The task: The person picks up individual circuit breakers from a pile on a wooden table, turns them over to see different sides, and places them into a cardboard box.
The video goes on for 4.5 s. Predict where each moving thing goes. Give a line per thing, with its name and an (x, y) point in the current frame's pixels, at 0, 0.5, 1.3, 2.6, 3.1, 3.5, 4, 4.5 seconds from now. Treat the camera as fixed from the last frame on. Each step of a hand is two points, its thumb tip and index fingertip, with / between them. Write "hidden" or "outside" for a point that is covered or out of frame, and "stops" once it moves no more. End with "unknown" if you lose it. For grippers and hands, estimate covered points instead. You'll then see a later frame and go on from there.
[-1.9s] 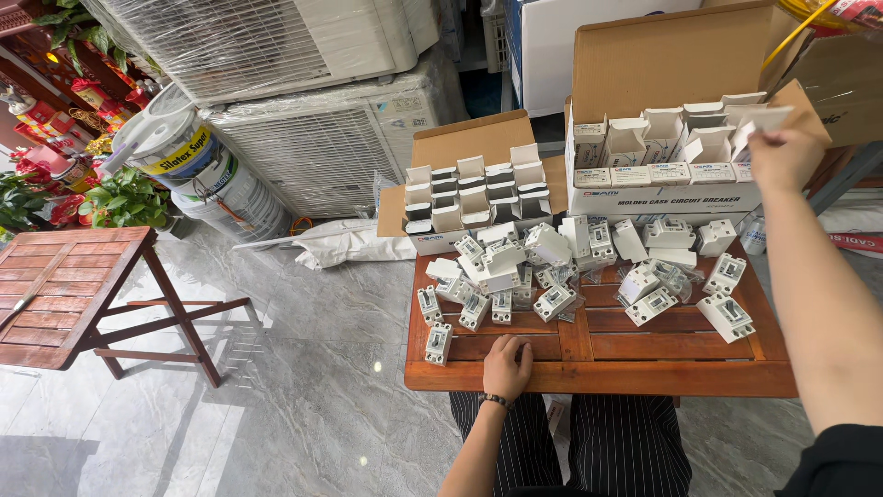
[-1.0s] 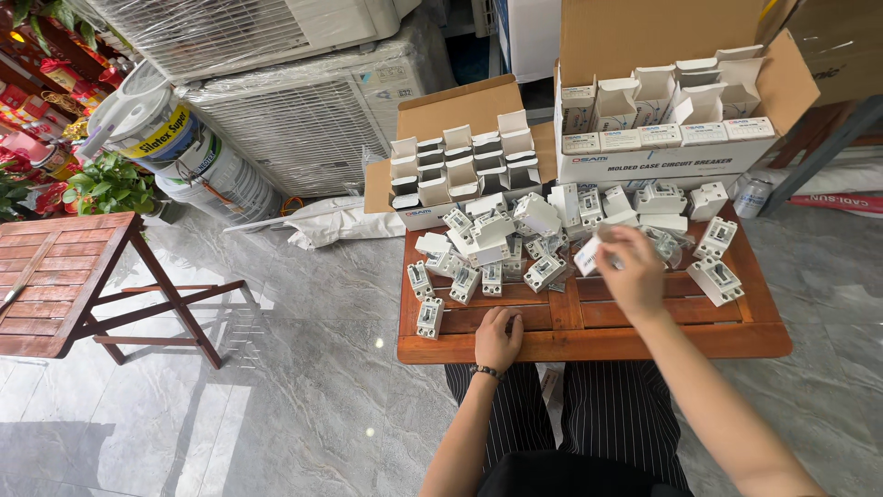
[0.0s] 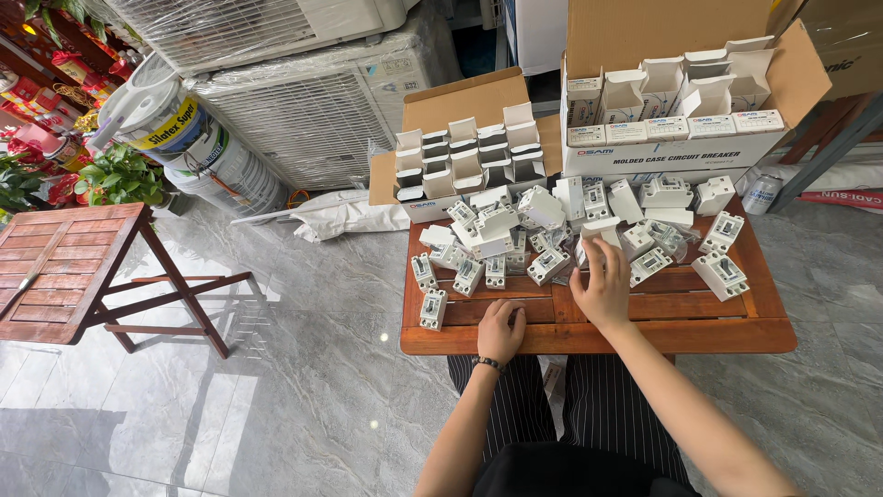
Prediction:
white circuit breaker: (548, 265) (548, 265) (548, 265) (552, 308) (549, 314) (552, 302) (551, 299) (560, 299)
left hand: (520, 308)/(523, 308) (520, 307)/(524, 306) (542, 286)/(523, 265) (531, 316)/(527, 278) (526, 307)/(527, 302) (531, 308)/(531, 283) (535, 310)/(530, 281) (543, 315)/(537, 283)
right hand: (577, 265)/(583, 239) (575, 256)/(584, 229) (572, 286)/(601, 253) (559, 325)/(569, 293) (557, 328)/(564, 296) (556, 319)/(563, 283) (567, 308)/(567, 276) (582, 308)/(578, 275)

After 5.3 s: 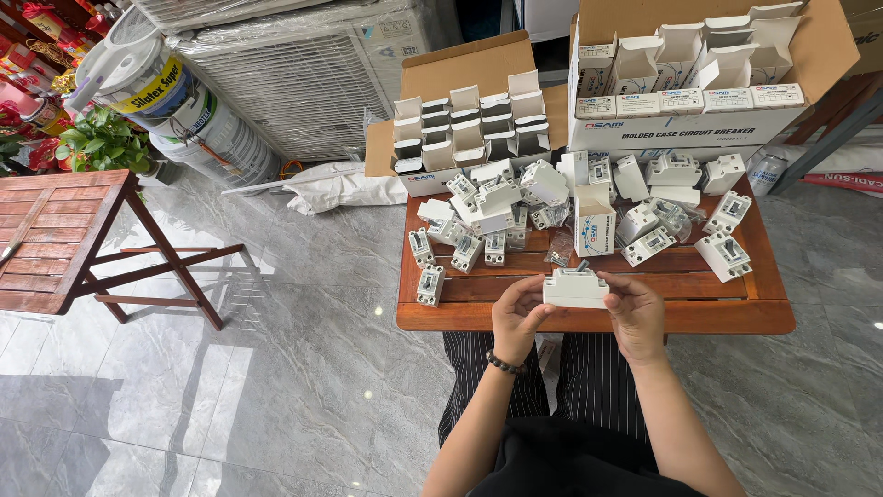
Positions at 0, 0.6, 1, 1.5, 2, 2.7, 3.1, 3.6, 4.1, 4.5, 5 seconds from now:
white circuit breaker: (575, 289) (565, 287) (558, 297) (563, 298) (569, 298) (583, 306) (584, 306) (547, 303) (553, 307) (551, 293) (553, 294)
left hand: (556, 304)/(541, 275) (558, 304)/(532, 266) (567, 312)/(547, 268) (562, 308)/(545, 267) (559, 307)/(546, 268) (578, 321)/(576, 284) (577, 322)/(575, 288) (560, 302)/(545, 274) (531, 295)/(549, 280) (545, 309)/(534, 278) (542, 310)/(527, 288)
right hand: (601, 295)/(603, 270) (590, 286)/(570, 282) (577, 286)/(556, 291) (585, 298)/(580, 282) (570, 306)/(575, 274) (577, 291)/(581, 289) (595, 288)/(583, 289) (541, 314)/(534, 300) (545, 318)/(541, 292) (583, 265)/(575, 244) (577, 239)/(590, 203)

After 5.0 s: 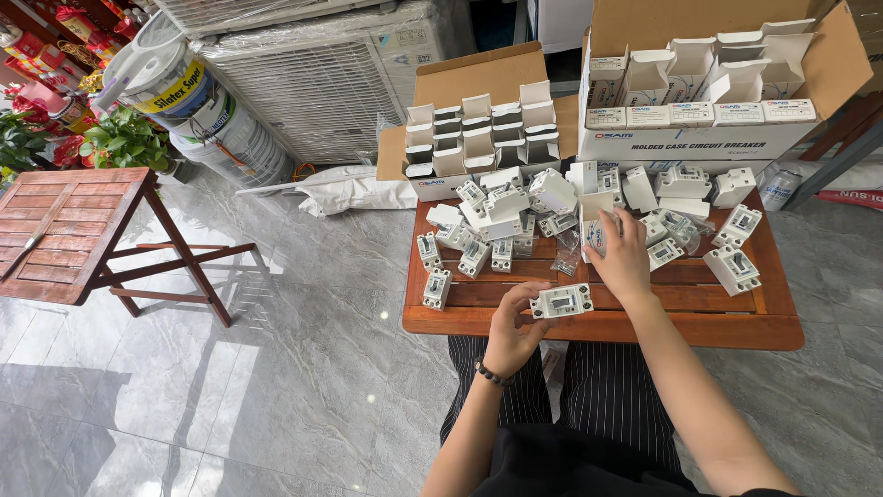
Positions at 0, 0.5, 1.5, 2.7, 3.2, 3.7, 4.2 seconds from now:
small white cardboard box: (596, 231) (604, 252) (590, 270) (585, 276) stops
white circuit breaker: (561, 301) (549, 294) (576, 277) (579, 281) stops
left hand: (551, 318)/(536, 295) (548, 312)/(533, 284) (571, 291)/(572, 255) (571, 290)/(574, 275) (571, 288)/(575, 278) stops
right hand: (588, 248)/(601, 212) (606, 264)/(608, 264) (597, 290)/(602, 260) (598, 284)/(596, 274) (588, 286)/(593, 280) (591, 285)/(592, 281) (585, 295)/(592, 272)

